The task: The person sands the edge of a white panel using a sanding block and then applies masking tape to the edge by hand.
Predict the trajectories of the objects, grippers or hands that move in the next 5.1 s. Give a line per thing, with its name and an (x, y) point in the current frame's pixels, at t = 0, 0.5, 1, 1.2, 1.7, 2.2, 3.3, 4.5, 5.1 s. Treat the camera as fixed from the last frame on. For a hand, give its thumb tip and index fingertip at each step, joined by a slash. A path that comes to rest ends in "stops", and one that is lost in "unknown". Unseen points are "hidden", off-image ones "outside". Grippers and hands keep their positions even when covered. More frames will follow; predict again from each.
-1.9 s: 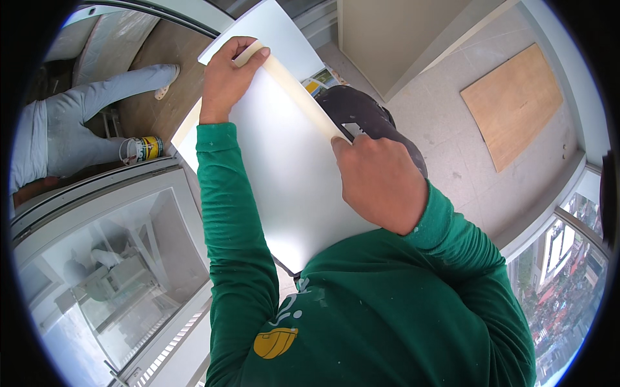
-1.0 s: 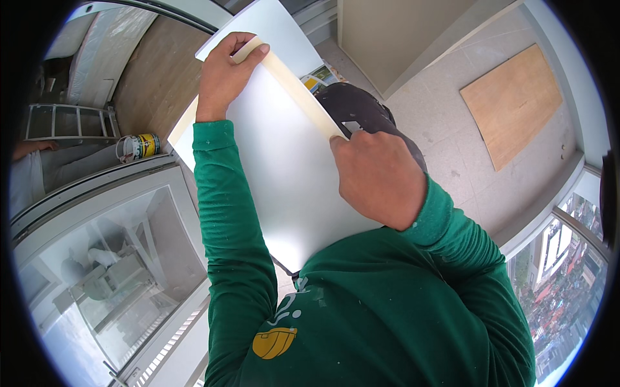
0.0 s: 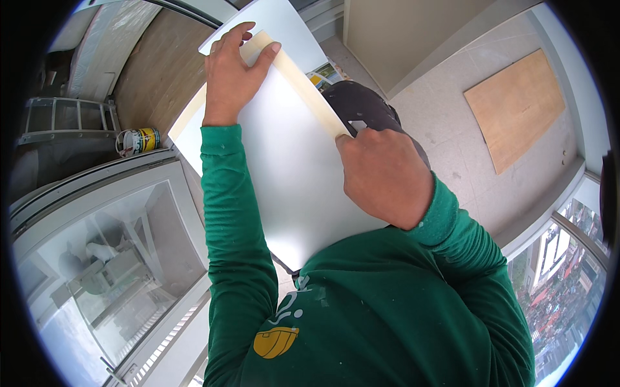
beige masking tape strip: (303, 85) (305, 86) (306, 87) (307, 87) (306, 88) (307, 90) (310, 93) (315, 100) (315, 98)
left hand: (277, 47)/(253, 26) (290, 63)/(253, 30) (301, 76)/(259, 39) (303, 81)/(261, 41) (310, 91)/(275, 51) (308, 92)/(275, 51) (307, 95)/(282, 54) unknown
right hand: (353, 161)/(359, 163) (356, 161)/(362, 165) (357, 164)/(364, 165) (358, 164)/(364, 164) (358, 165)/(362, 160) (360, 169)/(363, 160) (357, 177)/(351, 149) (368, 193)/(363, 157) (368, 189)/(366, 159)

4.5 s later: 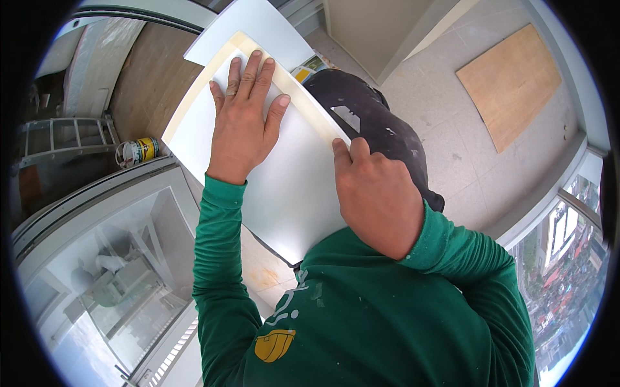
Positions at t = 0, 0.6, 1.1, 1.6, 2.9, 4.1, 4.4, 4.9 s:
right hand: (357, 179)/(348, 143) (356, 175)/(352, 145) (356, 174)/(354, 147) (356, 172)/(355, 144) (353, 167)/(358, 149) (350, 172)/(357, 163) (350, 166)/(350, 142) (349, 171)/(354, 157)

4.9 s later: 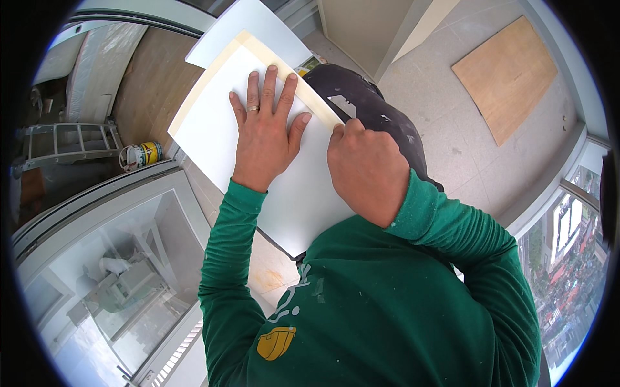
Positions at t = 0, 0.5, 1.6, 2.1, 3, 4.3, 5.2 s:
white panel with taped edges: (271, 141) (271, 140) (271, 141) (271, 140) (263, 143) (280, 153) (288, 168)
beige masking tape strip: (299, 84) (298, 84) (298, 84) (299, 84) (294, 79) (311, 99) (334, 133)
right hand: (348, 158)/(352, 146) (349, 153)/(351, 135) (350, 153)/(350, 135) (346, 156)/(355, 146) (354, 148)/(359, 141) (373, 149)/(360, 122) (378, 225)/(371, 204)

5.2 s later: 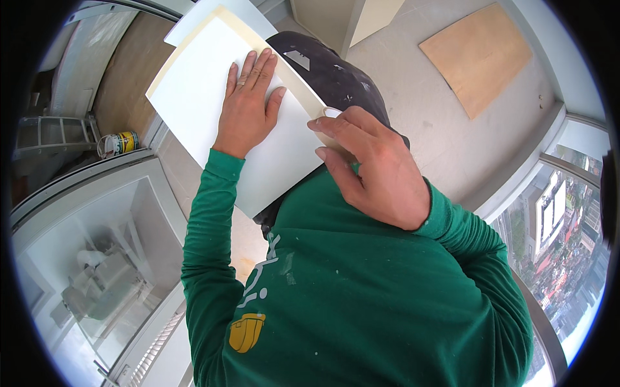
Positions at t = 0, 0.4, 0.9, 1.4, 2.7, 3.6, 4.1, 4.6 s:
white panel with taped edges: (242, 108) (243, 108) (239, 107) (238, 90) (247, 91) (242, 96) stops
beige masking tape strip: (286, 74) (289, 77) (282, 69) (273, 48) (281, 58) stops
left hand: (278, 88)/(275, 54) (280, 91)/(274, 56) (310, 174)/(292, 116) (323, 139)/(279, 86) (264, 75)/(255, 44) (264, 75)/(256, 46) (265, 76)/(259, 46) (267, 77)/(263, 47)
right hand: (332, 152)/(320, 127) (350, 160)/(336, 144) (349, 164)/(332, 148) (354, 127)/(336, 108) (374, 134)/(356, 118) (370, 140)/(358, 117) (367, 140)/(355, 122) (368, 143)/(356, 125)

